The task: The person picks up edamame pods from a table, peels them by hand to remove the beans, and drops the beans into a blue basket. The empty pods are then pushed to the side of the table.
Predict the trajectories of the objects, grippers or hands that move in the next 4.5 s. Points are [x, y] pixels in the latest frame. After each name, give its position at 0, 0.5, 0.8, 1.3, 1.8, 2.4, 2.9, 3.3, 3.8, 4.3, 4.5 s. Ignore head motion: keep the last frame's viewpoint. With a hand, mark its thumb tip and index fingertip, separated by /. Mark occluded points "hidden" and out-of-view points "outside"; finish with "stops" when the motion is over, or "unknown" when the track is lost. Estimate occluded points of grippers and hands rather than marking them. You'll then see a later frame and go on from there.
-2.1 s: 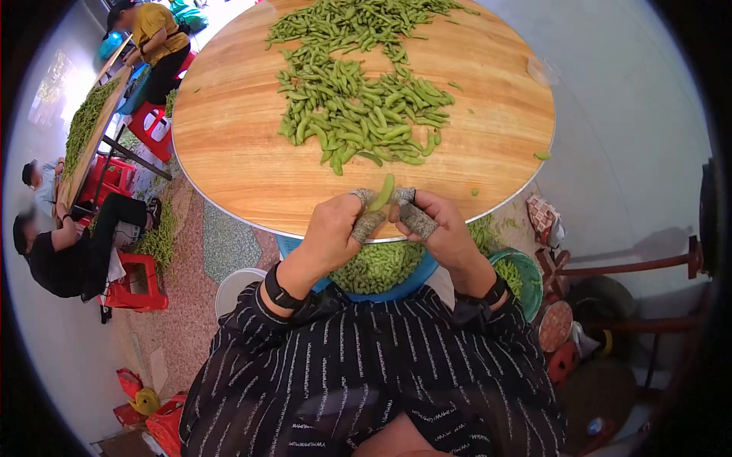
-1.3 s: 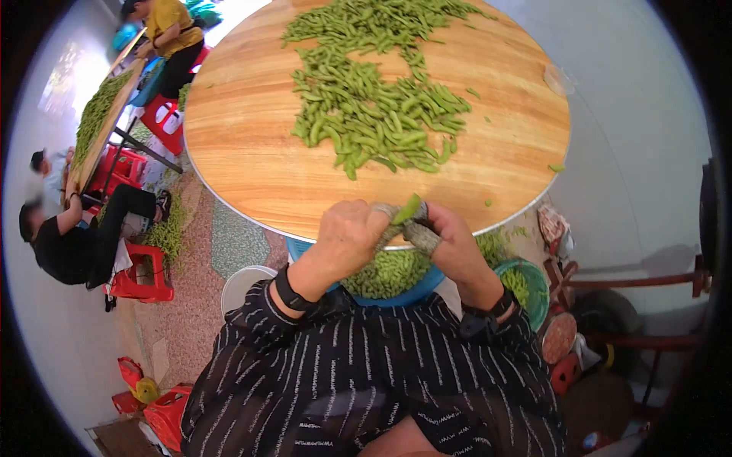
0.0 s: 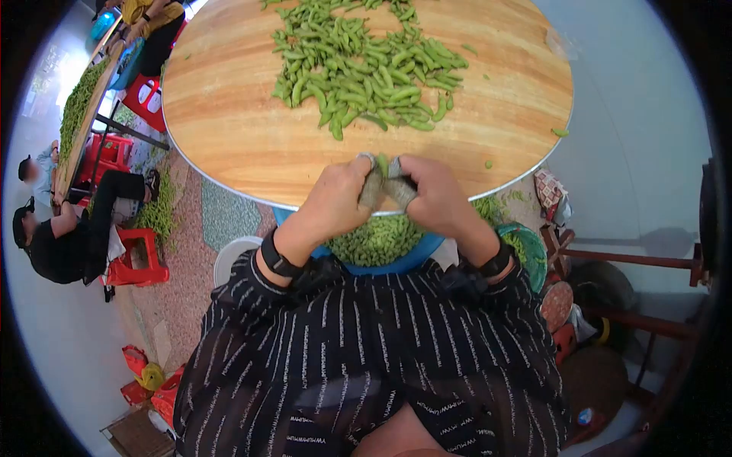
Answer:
green edamame pod: [382, 167] [392, 177] [392, 177] [393, 176] [397, 178] [381, 183] [391, 179] [389, 175] [385, 176] [380, 180] [388, 173]
left hand: [374, 186]/[368, 177] [367, 216]/[369, 204] [366, 204]/[362, 189] [382, 205]/[374, 187] [369, 207]/[374, 190] [368, 216]/[374, 192] [362, 214]/[373, 188] [357, 207]/[362, 190] [368, 178]/[377, 192] [370, 182]/[372, 179] [378, 196]/[375, 200]
right hand: [400, 188]/[400, 184] [415, 190]/[411, 181] [416, 200]/[406, 192] [404, 200]/[395, 201] [397, 204]/[391, 202] [390, 205]/[381, 201] [390, 208]/[379, 198] [383, 197]/[375, 192] [393, 196]/[390, 185] [389, 205]/[386, 194] [396, 204]/[389, 197]

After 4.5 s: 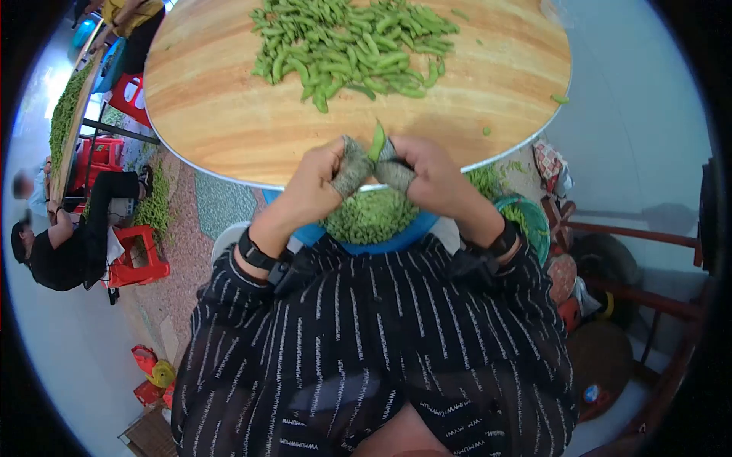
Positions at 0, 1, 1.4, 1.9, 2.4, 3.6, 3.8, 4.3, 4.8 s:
green edamame pod: hidden hidden hidden hidden hidden [362, 102] [369, 126] [377, 136] [379, 142]
left hand: [366, 168]/[364, 172] [360, 215]/[358, 207] [378, 220]/[371, 209] [359, 231]/[360, 224] [402, 191]/[412, 179] [365, 119]/[366, 99] [357, 141]/[355, 119] [366, 163]/[356, 149] [354, 172]/[352, 158]
right hand: [387, 176]/[379, 168] [519, 218]/[518, 210] [479, 221]/[477, 211] [408, 238]/[406, 226] [471, 227]/[470, 216] [382, 128]/[377, 121] [396, 137]/[397, 126] [393, 150]/[382, 150] [382, 154]/[376, 148]

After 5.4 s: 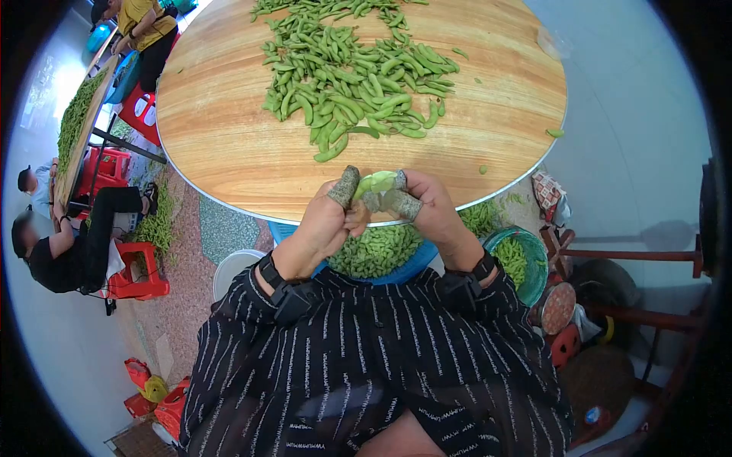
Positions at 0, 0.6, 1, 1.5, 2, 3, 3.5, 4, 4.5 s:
green edamame pod: [376, 183] [382, 191] [380, 201] [370, 193] [388, 187] [381, 184] [382, 182] stops
left hand: [350, 170]/[360, 199] [369, 206]/[371, 208] [367, 213]/[369, 216] [372, 200]/[372, 188] [353, 175]/[359, 165] [365, 207]/[365, 196] [360, 207]/[362, 199] [376, 217]/[370, 205] [375, 193]/[378, 189]
right hand: [385, 197]/[377, 190] [400, 191]/[387, 179] [396, 202]/[385, 194] [393, 211]/[391, 199] [411, 188]/[403, 183] [395, 199]/[387, 197] [396, 202]/[388, 203] [388, 205]/[384, 204] [392, 206]/[387, 193]

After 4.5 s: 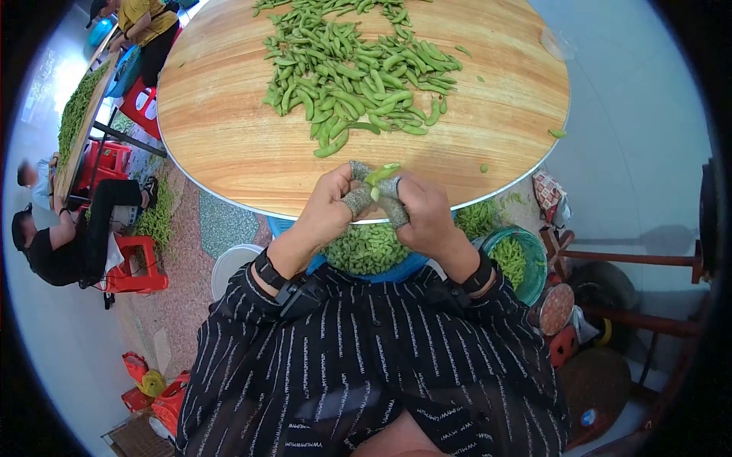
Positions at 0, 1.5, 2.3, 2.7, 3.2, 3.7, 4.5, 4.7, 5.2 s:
green edamame pod: [382, 175] [366, 177] [509, 168] stops
green edamame pod: [333, 145] [333, 145] [338, 140] [338, 146] [364, 157] [370, 162] [367, 163] [375, 161] [369, 156]
left hand: [375, 190]/[377, 186] [369, 199]/[371, 200] [328, 168]/[324, 154] [320, 159]/[319, 148] [352, 205]/[353, 165] [356, 202]/[350, 176] [347, 163]/[353, 177] [367, 177]/[359, 181] [370, 189]/[359, 187]
right hand: [392, 203]/[387, 190] [384, 206]/[378, 193] [524, 208]/[521, 201] [386, 185]/[377, 185] [377, 181]/[366, 174] [383, 185]/[373, 176] [380, 183]/[373, 176] [387, 183]/[379, 176] [373, 184]/[368, 177]

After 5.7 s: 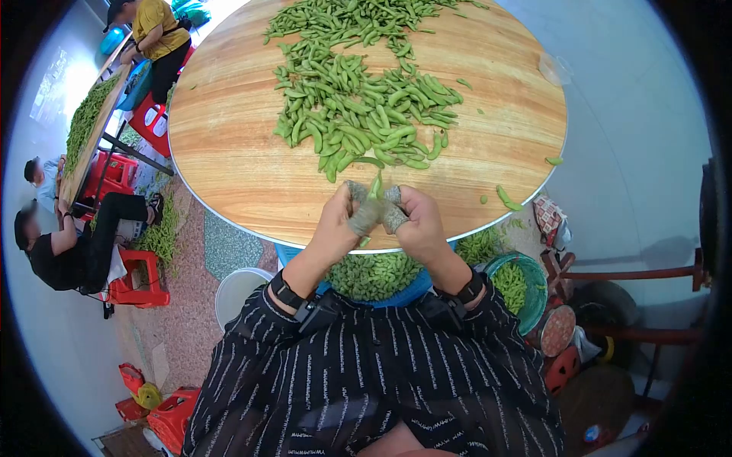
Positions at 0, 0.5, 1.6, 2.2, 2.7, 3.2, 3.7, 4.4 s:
green edamame pod: [375, 186] [375, 195] [370, 197] [367, 205] [371, 213] [494, 186] stops
green edamame pod: hidden hidden hidden hidden hidden hidden [369, 183] [381, 201]
left hand: [367, 195]/[369, 205] [373, 214]/[372, 205] [364, 212]/[369, 202] [365, 205]/[367, 202] [371, 221]/[377, 207] [339, 170]/[341, 157] [351, 187]/[345, 183] [364, 228]/[358, 206]
right hand: [385, 215]/[379, 210] [381, 217]/[380, 211] [387, 219]/[388, 208] [389, 220]/[389, 213] [398, 221]/[399, 212] [492, 213]/[492, 198] [385, 195]/[374, 182] [393, 216]/[384, 214]

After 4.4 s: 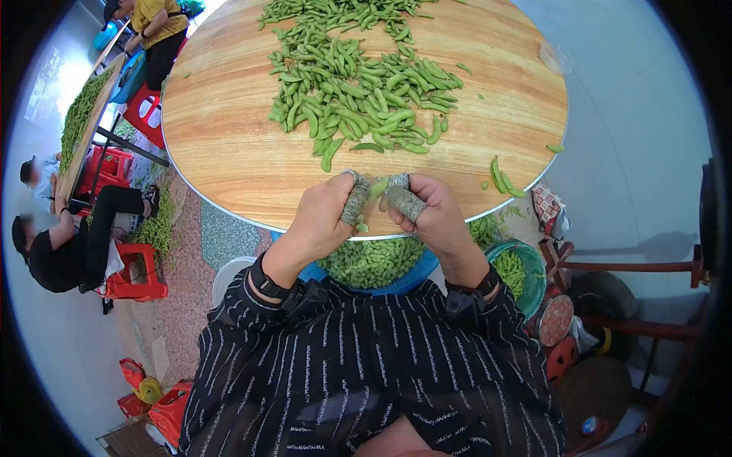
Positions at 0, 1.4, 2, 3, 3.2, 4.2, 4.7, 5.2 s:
green edamame pod: [380, 186] [385, 186] [366, 188] [492, 167] hidden hidden [472, 184] [472, 184]
green edamame pod: [331, 153] [331, 153] [331, 153] [325, 156] [326, 144] [499, 156] stops
short green edamame pod: hidden hidden hidden hidden hidden [340, 192] [340, 192] [368, 188]
left hand: [362, 214]/[355, 191] [368, 177]/[378, 191] [366, 198]/[365, 192] [339, 178]/[332, 163] [323, 161]/[311, 159] [335, 157]/[325, 154] [330, 138]/[324, 131] [369, 201]/[369, 179]
right hand: [392, 201]/[383, 199] [385, 200]/[379, 196] [380, 202]/[382, 202] [501, 172]/[500, 160] [428, 195]/[422, 183] [432, 192]/[430, 176] [410, 202]/[407, 183] [386, 202]/[375, 194]

